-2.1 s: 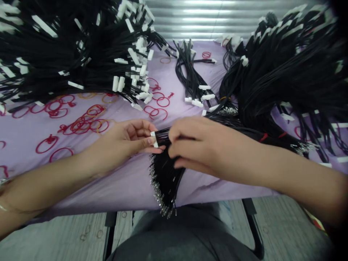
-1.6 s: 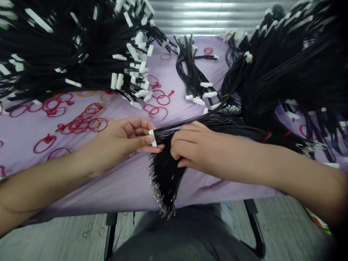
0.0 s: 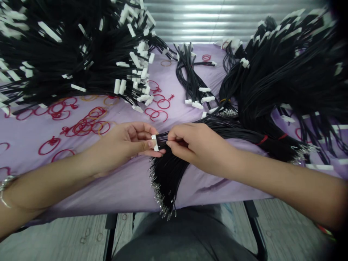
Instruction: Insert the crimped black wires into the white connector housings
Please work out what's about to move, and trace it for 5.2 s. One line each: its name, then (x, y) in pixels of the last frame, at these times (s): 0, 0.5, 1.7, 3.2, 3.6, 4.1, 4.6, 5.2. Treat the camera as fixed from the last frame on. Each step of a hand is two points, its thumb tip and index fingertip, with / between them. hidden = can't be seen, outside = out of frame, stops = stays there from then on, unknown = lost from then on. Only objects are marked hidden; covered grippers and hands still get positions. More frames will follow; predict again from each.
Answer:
black wire harness with white connectors: (162, 141) (162, 140) hidden (159, 133) (159, 136) stops
right hand: (171, 144)/(172, 147) (170, 144)/(173, 148) (166, 155)/(164, 156) (176, 132)/(180, 139) (173, 137)/(177, 143) (177, 136)/(178, 143) (174, 133)/(174, 139) (168, 139)/(171, 142)

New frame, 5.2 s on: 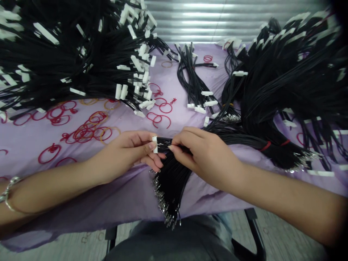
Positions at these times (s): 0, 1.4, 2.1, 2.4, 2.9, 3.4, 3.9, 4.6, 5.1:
black wire harness with white connectors: (163, 144) (164, 144) (168, 144) (165, 143) (160, 140) (161, 141) (161, 141) (162, 141) (158, 133)
left hand: (166, 148)/(167, 152) (168, 148)/(169, 147) (168, 149)/(162, 143) (169, 147)/(164, 140) (165, 144)/(160, 140) (163, 145)/(160, 140) (165, 145)/(160, 141) (167, 145)/(162, 138) (157, 136)/(156, 135)
right hand: (172, 146)/(174, 148) (172, 144)/(170, 144) (181, 137)/(183, 143) (177, 138)/(176, 140) (168, 148)/(167, 153) (168, 144)/(171, 150) (166, 144)/(168, 150) (169, 142)/(168, 144) (167, 158)/(163, 158)

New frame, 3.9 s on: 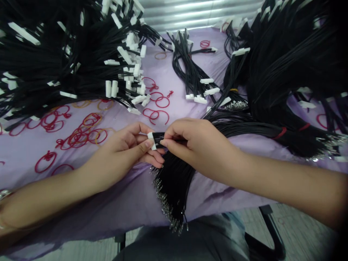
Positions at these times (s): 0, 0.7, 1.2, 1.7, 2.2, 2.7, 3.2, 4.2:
black wire harness with white connectors: (158, 139) (159, 138) (154, 130) (157, 138) (158, 137) (159, 139) stops
left hand: (162, 143)/(157, 139) (164, 143)/(159, 136) (153, 134)/(152, 132) (156, 142)/(164, 142) (157, 135)/(162, 147) (159, 136)/(163, 152) (159, 138)/(163, 153) (158, 138)/(160, 155)
right hand: (164, 141)/(167, 147) (166, 139)/(166, 141) (166, 157)/(162, 157) (170, 142)/(175, 148) (175, 140)/(179, 146) (176, 144)/(182, 152) (176, 143)/(182, 151) (176, 139)/(180, 148)

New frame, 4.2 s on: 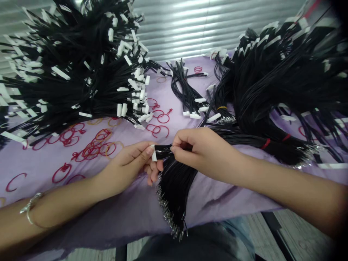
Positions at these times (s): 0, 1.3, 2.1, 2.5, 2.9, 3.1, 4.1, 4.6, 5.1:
left hand: (160, 150)/(162, 164) (161, 149)/(163, 166) (160, 150)/(161, 165) (161, 152)/(162, 168) (163, 153)/(162, 167) (161, 149)/(161, 162) (156, 144)/(159, 161) (156, 145)/(160, 163) (157, 148)/(161, 164)
right hand: (175, 151)/(179, 158) (170, 156)/(171, 165) (171, 154)/(174, 161) (167, 155)/(169, 163) (164, 156)/(167, 163) (167, 153)/(167, 156) (173, 149)/(176, 156) stops

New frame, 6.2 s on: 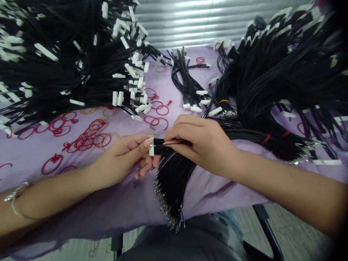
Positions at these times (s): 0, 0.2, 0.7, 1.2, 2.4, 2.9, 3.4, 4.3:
left hand: (158, 143)/(161, 157) (159, 143)/(162, 155) (156, 137)/(155, 154) (156, 139)/(157, 156) (168, 197)/(193, 171) unknown
right hand: (168, 142)/(168, 144) (165, 139)/(167, 140) (163, 164)/(165, 163) (161, 145)/(165, 146) unknown

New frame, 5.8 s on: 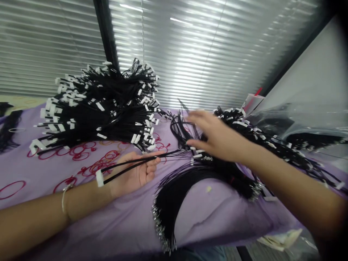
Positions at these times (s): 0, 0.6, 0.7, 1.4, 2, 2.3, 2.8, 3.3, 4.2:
black wire harness with white connectors: (144, 159) (199, 95) (205, 95) (187, 144) (162, 156) (164, 153) (169, 165) (165, 172) (166, 173)
left hand: (144, 158)/(162, 152) (138, 143)/(156, 142) (138, 143)/(157, 143) (143, 147)/(156, 150) (151, 159)/(152, 157) (150, 156)/(151, 156) (161, 167)/(162, 168) (162, 176)/(166, 175) (164, 176)/(167, 176)
right hand: (188, 138)/(187, 117) (198, 106)/(199, 110) (201, 101)/(201, 104) (224, 139)/(215, 142) (176, 166)/(176, 166) (183, 176)/(183, 181) (172, 192)/(173, 195) (173, 174)/(174, 179) (177, 173)/(179, 179)

